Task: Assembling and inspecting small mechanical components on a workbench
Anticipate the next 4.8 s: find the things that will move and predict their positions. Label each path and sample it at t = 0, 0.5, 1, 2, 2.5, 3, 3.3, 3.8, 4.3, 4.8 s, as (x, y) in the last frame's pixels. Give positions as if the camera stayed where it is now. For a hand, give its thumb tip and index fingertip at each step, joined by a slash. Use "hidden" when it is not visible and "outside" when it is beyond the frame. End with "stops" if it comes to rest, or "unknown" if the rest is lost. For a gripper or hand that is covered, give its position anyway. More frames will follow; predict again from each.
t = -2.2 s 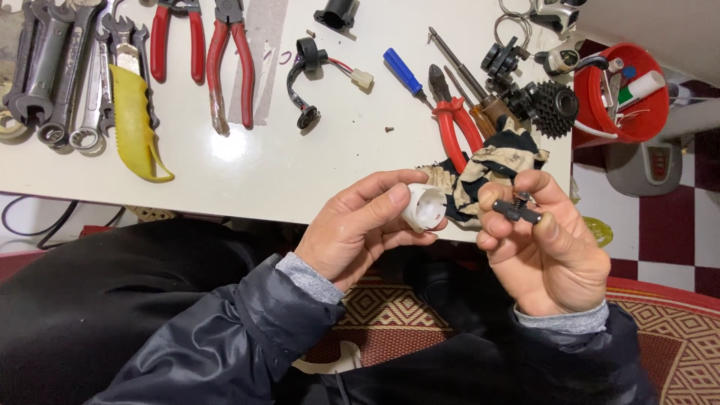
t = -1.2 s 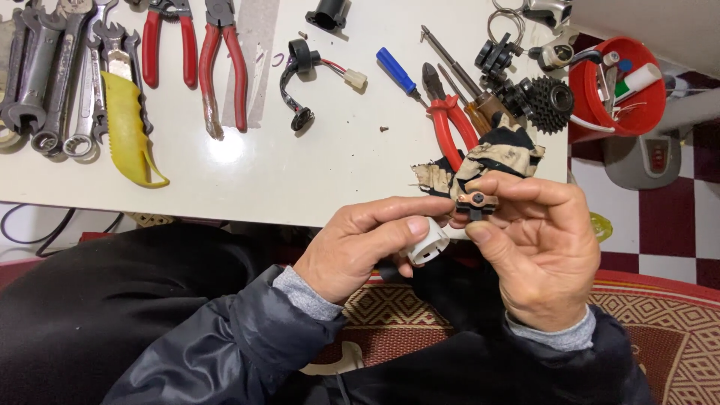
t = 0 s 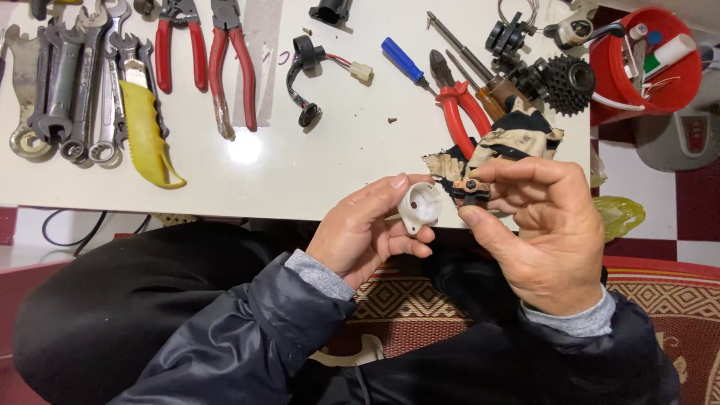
black plastic switch rotor: (471, 195) (467, 194) (460, 203) (456, 208) (456, 207) (453, 209) (451, 211) (443, 207) stops
small copper contact plate: (471, 186) (467, 187) (457, 196) (456, 199) (456, 199) (450, 200) (447, 200) (441, 201) stops
left hand: (404, 179)/(434, 182) (402, 180)/(432, 182) (411, 193)/(429, 180) (429, 219)/(431, 176) (431, 223)/(432, 182) (432, 228)/(436, 188) (430, 226)/(431, 187) (423, 217)/(427, 185) stops
right hand: (466, 213)/(504, 171) (463, 215)/(499, 173) (457, 225)/(487, 180) (448, 227)/(472, 183) (447, 224)/(467, 182) (449, 224)/(462, 186) (442, 225)/(464, 184) (437, 224)/(471, 185) (438, 220)/(464, 187) (436, 218)/(447, 196)

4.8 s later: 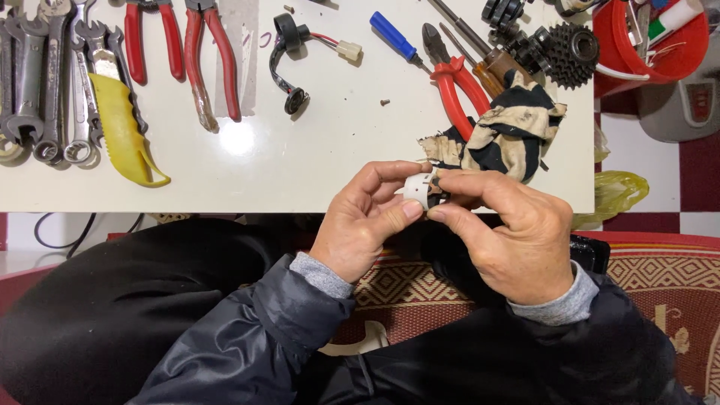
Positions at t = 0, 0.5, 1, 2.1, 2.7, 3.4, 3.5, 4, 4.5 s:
black plastic switch rotor: (436, 195) (434, 195) (434, 195) (426, 191) stops
left hand: (418, 209)/(420, 172) (417, 205)/(419, 172) (418, 205)/(421, 171) (415, 197)/(414, 173) (408, 190)/(407, 177) stops
right hand: (433, 206)/(444, 182) (430, 201)/(439, 178) (431, 201)/(440, 178) (424, 206)/(439, 163) (415, 205)/(427, 171) (422, 203)/(428, 180) (421, 203)/(429, 180) (420, 206)/(428, 187) (416, 207)/(425, 179)

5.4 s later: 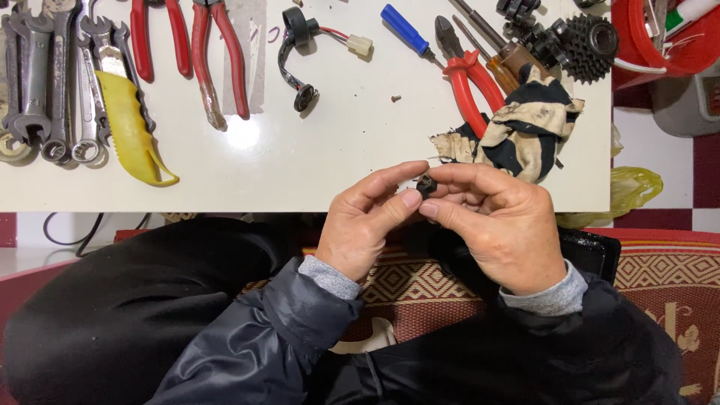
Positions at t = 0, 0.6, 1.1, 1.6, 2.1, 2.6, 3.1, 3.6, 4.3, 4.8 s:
white plastic switch housing: (411, 186) (410, 185) (410, 185) (409, 183) (407, 180) (406, 186) (399, 182) (397, 182) (396, 179) (393, 173)
black plastic switch rotor: (426, 185) (426, 186) (427, 188) (426, 187) (426, 185) (422, 185) (410, 179) (409, 179) stops
left hand: (418, 196)/(423, 167) (418, 196)/(421, 167) (418, 195)/(419, 165) (412, 191)/(417, 162) (415, 193)/(415, 161) (429, 207)/(421, 164) (416, 196)/(411, 158) (414, 197)/(410, 157) (411, 198)/(404, 158) (406, 193)/(402, 151)
right hand: (422, 209)/(429, 174) (430, 200)/(428, 177) (434, 193)/(430, 178) (437, 188)/(433, 174) (434, 190)/(432, 174) (427, 187)/(424, 174) (420, 179)/(417, 166) (419, 181)/(414, 170) (418, 183)/(414, 170) (415, 178)/(411, 163)

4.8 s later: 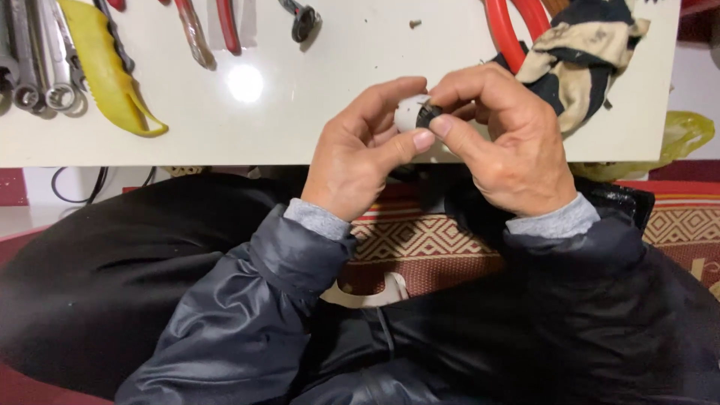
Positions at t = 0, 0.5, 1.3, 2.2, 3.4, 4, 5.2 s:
white plastic switch housing: (412, 115) (416, 114) (408, 103) (404, 103) (400, 106) stops
black plastic switch rotor: (429, 116) (434, 117) (421, 104) (408, 101) stops
left hand: (428, 138)/(423, 87) (430, 140)/(427, 85) (418, 124)/(416, 74) (398, 102)/(398, 80) (403, 119)/(402, 79) (396, 114)/(396, 75) (389, 101)/(395, 79)
right hand: (439, 120)/(435, 101) (443, 123)/(442, 106) (429, 107)/(429, 94) (484, 68)/(481, 63) (426, 103)/(422, 99) (419, 92)/(420, 83) (423, 90)/(418, 87)

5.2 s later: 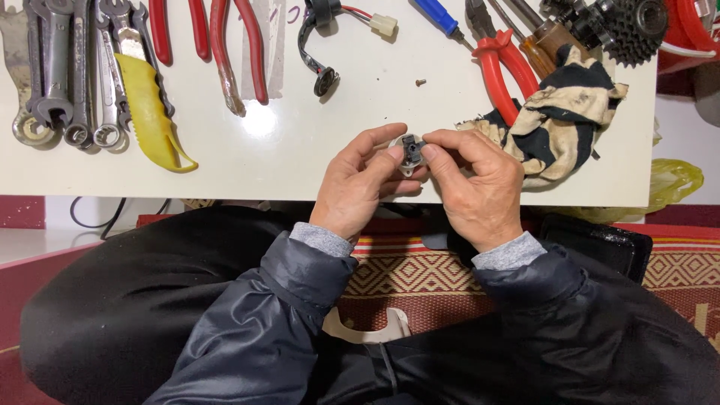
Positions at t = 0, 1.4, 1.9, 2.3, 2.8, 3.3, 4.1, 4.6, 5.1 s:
white plastic switch housing: (407, 153) (408, 152) (408, 152) (406, 146) (420, 139) (381, 131) (374, 136) stops
black plastic switch rotor: (413, 151) (423, 143) (445, 133) (462, 133) stops
small copper contact plate: hidden (408, 154) (407, 154) (402, 143) hidden hidden (412, 142) stops
left hand: (399, 148)/(404, 128) (393, 149)/(403, 126) (393, 151)/(403, 128) (396, 145)/(398, 118) (421, 164)/(440, 148) (366, 127)/(370, 108) (351, 125)/(351, 118) (348, 132)/(347, 124) (336, 137)/(339, 124)
right hand: (429, 141)/(426, 138) (441, 139)/(434, 132) (459, 131)/(458, 127) (452, 151)/(440, 137) (435, 152)/(424, 131) (429, 146)/(419, 133) (441, 146)/(422, 132) (504, 153)/(489, 129) (422, 306)/(417, 285)

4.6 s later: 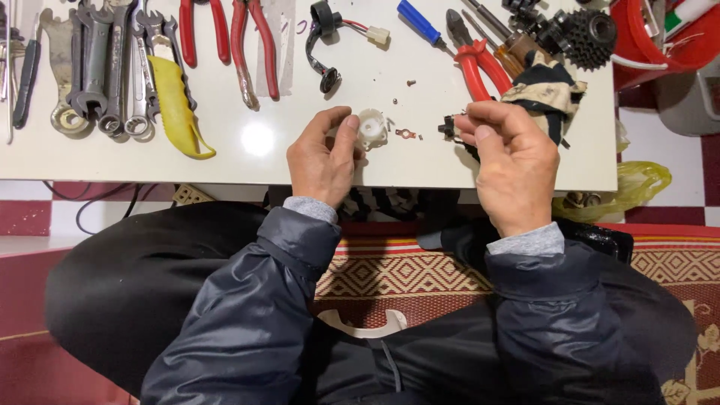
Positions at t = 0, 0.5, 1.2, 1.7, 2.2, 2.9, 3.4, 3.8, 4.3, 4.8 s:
black and white striped cloth: (388, 204) (388, 204) (388, 204) (388, 204) (388, 204) (388, 204) (389, 208) (407, 214) (378, 228) (364, 234)
left hand: (350, 118)/(349, 115) (341, 123)/(342, 115) (371, 216)/(367, 216) (369, 220)/(361, 214) (367, 202)/(355, 196) (350, 214)/(343, 202) (355, 220)/(353, 208) (359, 233)/(354, 227) (387, 256)/(358, 228) (374, 246)/(366, 249)
right hand: (482, 129)/(468, 108) (419, 277)/(414, 259) (359, 333)/(367, 336) (364, 300)/(364, 287) (385, 255)/(383, 254) (401, 237)/(407, 244) (387, 215)/(390, 208) (392, 217)/(390, 209) (371, 235)/(366, 233) (370, 242)/(370, 237)

